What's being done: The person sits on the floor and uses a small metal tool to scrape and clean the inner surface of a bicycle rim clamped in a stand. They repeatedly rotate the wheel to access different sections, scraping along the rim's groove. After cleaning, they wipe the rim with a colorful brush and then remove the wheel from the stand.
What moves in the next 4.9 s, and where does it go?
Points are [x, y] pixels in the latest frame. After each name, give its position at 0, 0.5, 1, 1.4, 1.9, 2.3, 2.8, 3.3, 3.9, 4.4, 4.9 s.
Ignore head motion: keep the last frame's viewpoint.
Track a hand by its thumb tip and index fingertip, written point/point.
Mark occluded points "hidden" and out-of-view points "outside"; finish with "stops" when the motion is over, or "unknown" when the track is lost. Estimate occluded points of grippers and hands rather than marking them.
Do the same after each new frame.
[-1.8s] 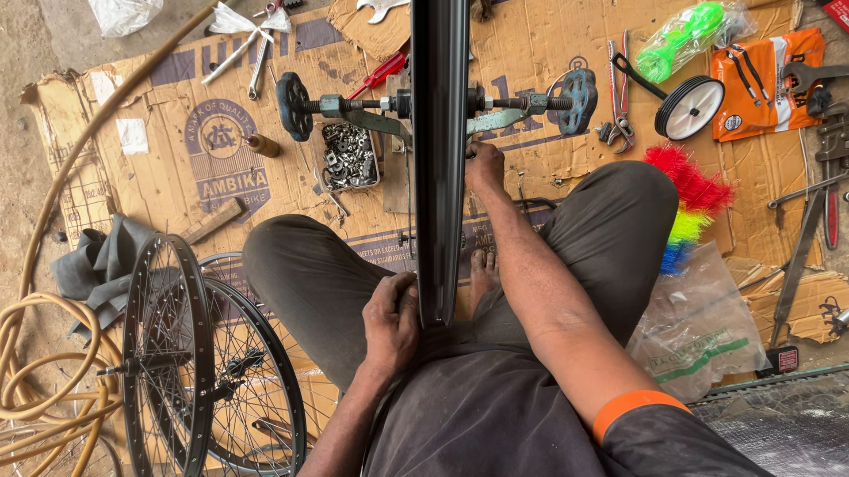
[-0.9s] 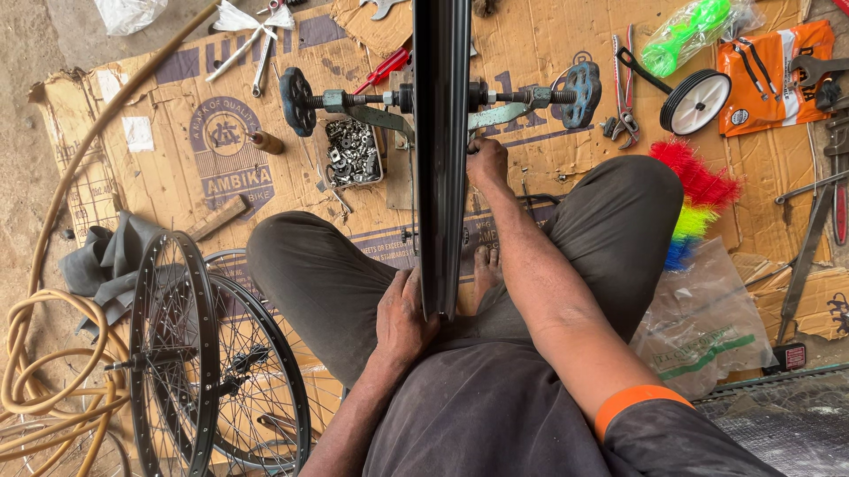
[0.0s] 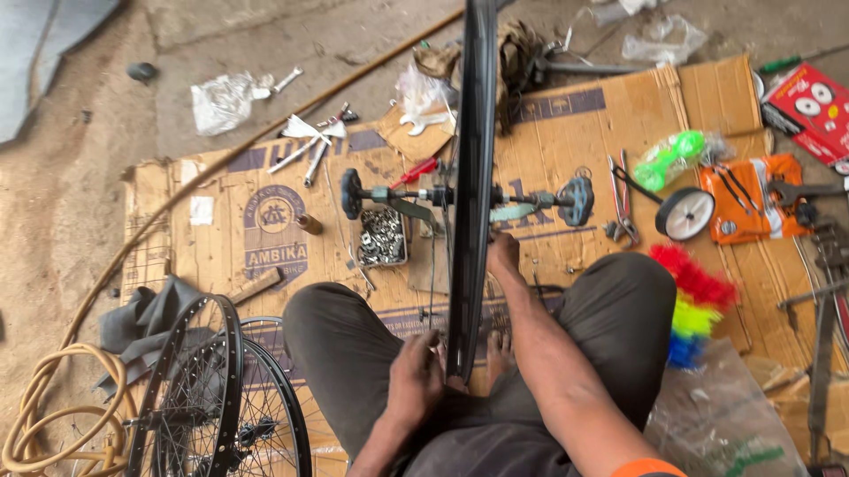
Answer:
left hand: [428, 353]/[428, 326] [200, 83]/[180, 35] [412, 323]/[416, 301] [439, 350]/[440, 327] [402, 311]/[398, 285] unknown
right hand: [481, 233]/[485, 238] [487, 224]/[487, 236] [489, 218]/[490, 235] [488, 219]/[487, 237] [489, 211]/[485, 224] [479, 219]/[482, 224] unknown

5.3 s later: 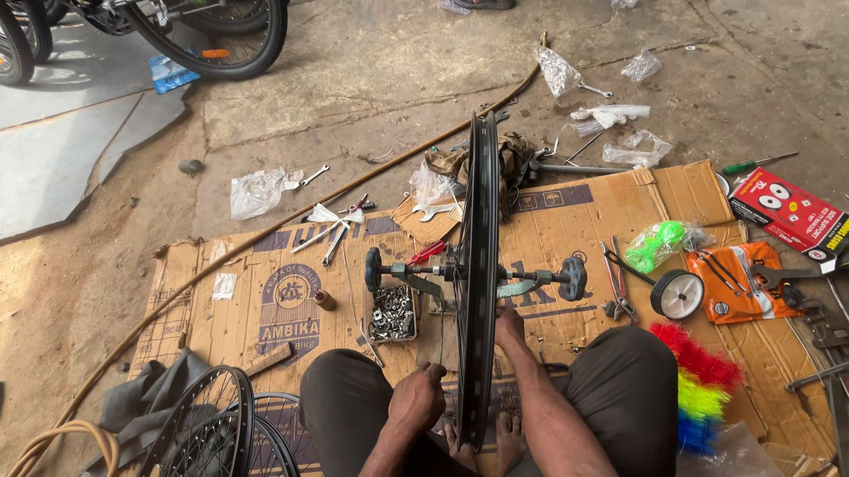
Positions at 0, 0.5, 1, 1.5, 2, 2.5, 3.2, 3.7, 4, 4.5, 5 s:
black spoked bicycle wheel: [478, 273] [478, 273] [485, 262] [486, 266] [486, 266] [486, 266] [486, 266] [480, 270] [485, 279] [483, 288] [476, 298]
small round metal spoke key: hidden [509, 306] [606, 250] [567, 251] [552, 257] [561, 268] [553, 265] [561, 291] [556, 280] [558, 319] [549, 275]
left hand: [431, 383]/[441, 372] [434, 374]/[443, 365] [448, 178]/[453, 173] [428, 346]/[444, 357] [425, 350]/[428, 338] [415, 341]/[414, 337] [465, 360]/[447, 296] [512, 374]/[472, 308] [518, 401]/[493, 338] [510, 429]/[494, 386] [458, 320]/[458, 311]
right hand: [478, 308]/[489, 314] [514, 305]/[510, 297] [609, 230]/[602, 239] [554, 247]/[550, 255] [546, 258]/[540, 260] [555, 266]/[549, 265] [546, 263]/[544, 265] [568, 281]/[560, 267] [556, 282]/[549, 278] [558, 300]/[559, 288] [551, 274]/[546, 272]

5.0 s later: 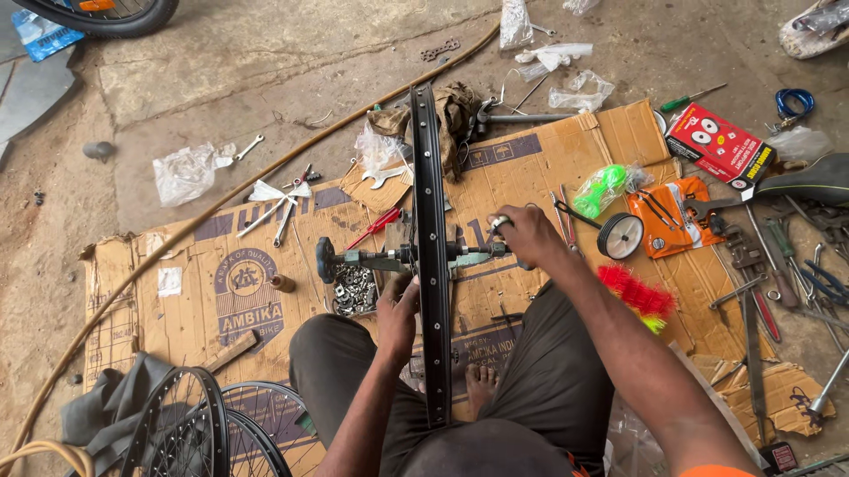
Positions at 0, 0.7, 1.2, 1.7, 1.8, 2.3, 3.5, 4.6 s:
black spoked bicycle wheel: [432, 253] [406, 247] [410, 250] [418, 264] [421, 262] [420, 251] [404, 238] [423, 252]
small round metal spoke key: [499, 223] [491, 219] [486, 215] [492, 274] [505, 231] [494, 315] [506, 221] [517, 215]
right hand: [501, 221]/[496, 219] [489, 220]/[490, 218] [489, 221]/[482, 215] [493, 253]/[493, 246] [498, 224]/[497, 220] [489, 294]/[498, 268] [515, 213]/[513, 201] [510, 205]/[513, 199]

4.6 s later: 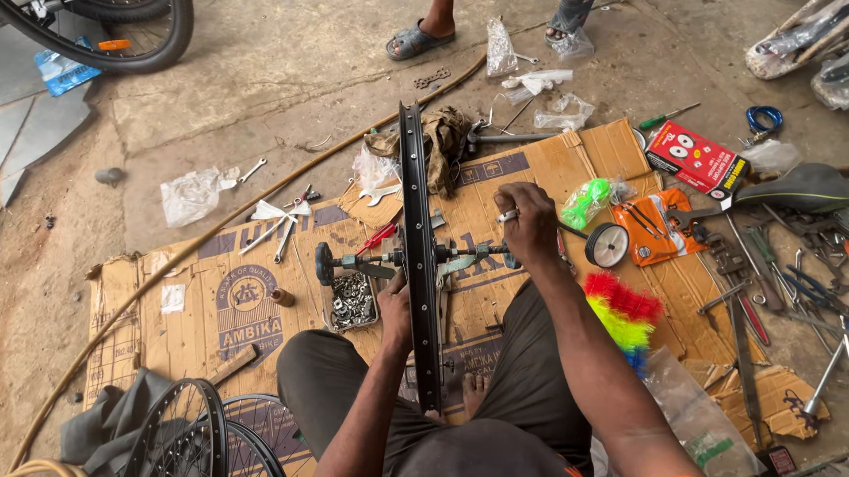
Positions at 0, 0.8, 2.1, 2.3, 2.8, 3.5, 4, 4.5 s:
black spoked bicycle wheel: [421, 257] [415, 289] outside outside outside outside outside outside
small round metal spoke key: [508, 215] [515, 320] [492, 310] [475, 317] [510, 301] [560, 276] [581, 290] [582, 392]
left hand: [417, 278]/[420, 265] [408, 324]/[406, 333] outside outside outside outside [179, 401]/[178, 402] [261, 253]/[282, 257]
right hand: [500, 205]/[503, 200] [507, 303]/[507, 300] [474, 299]/[481, 296] [460, 308]/[473, 307] [652, 179]/[633, 186] [559, 279]/[550, 257] [579, 296]/[579, 286] [583, 388]/[582, 381]

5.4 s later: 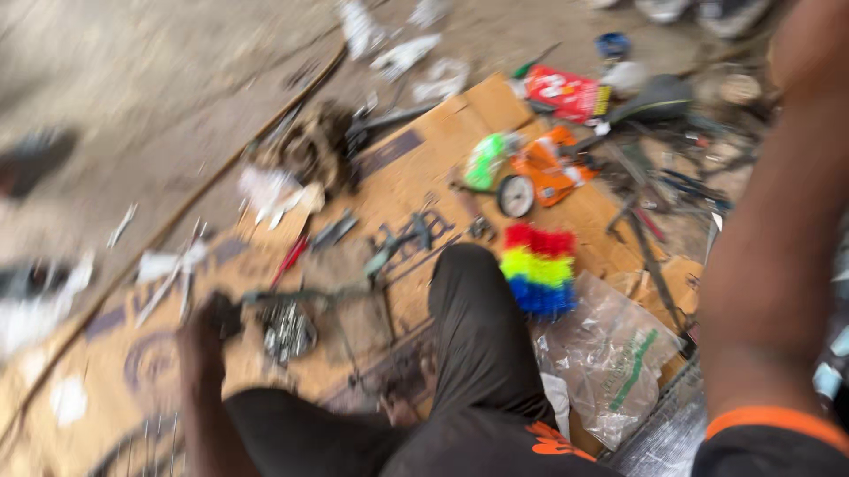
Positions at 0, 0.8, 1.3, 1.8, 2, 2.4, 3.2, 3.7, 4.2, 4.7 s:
green metal truing stand: [342, 291] [365, 291] [353, 286] [356, 284] [353, 285] [352, 284] [364, 277] [370, 281] [359, 286] [363, 299]
neon green bristle bundle: [486, 160] [486, 160] [486, 160] [486, 160] [486, 160] [486, 160] [486, 160] [503, 158] [613, 181] [647, 269]
left hand: [210, 298]/[228, 298] [168, 298]/[197, 280] [163, 296]/[200, 277] [185, 289]/[207, 276] [218, 283]/[237, 284] [198, 287]/[224, 293] [267, 268]/[275, 270] [273, 279]/[283, 281] [263, 286]/[274, 283] [251, 293]/[259, 288]

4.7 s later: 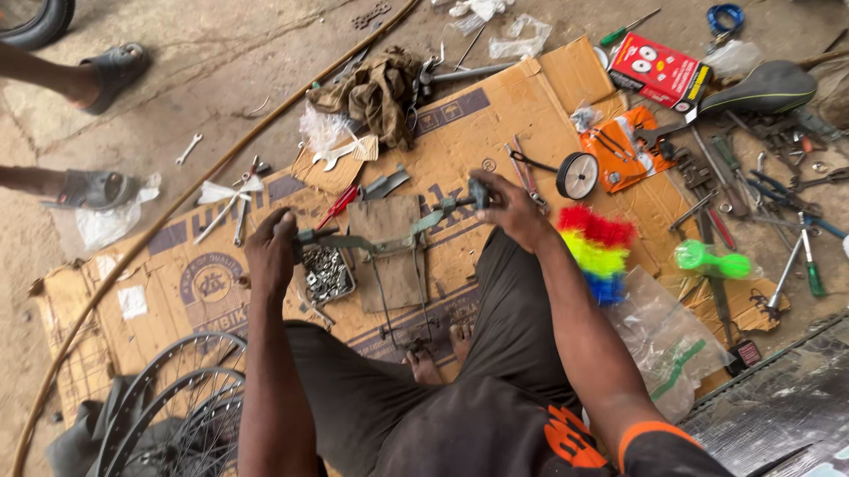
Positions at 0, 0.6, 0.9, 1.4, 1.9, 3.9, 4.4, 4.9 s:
green metal truing stand: [391, 245] [384, 246] [381, 247] [384, 249] [382, 250] hidden hidden [762, 317]
left hand: [283, 219]/[292, 216] [248, 232]/[274, 219] [246, 217]/[263, 229] [282, 212]/[292, 215] [275, 217]/[291, 212] [325, 284]/[323, 281] [333, 280]/[329, 280] [342, 282]/[341, 282]
right hand: [486, 215]/[480, 181] [491, 177]/[483, 163] [489, 175]/[474, 174] [523, 138]/[529, 110] unknown

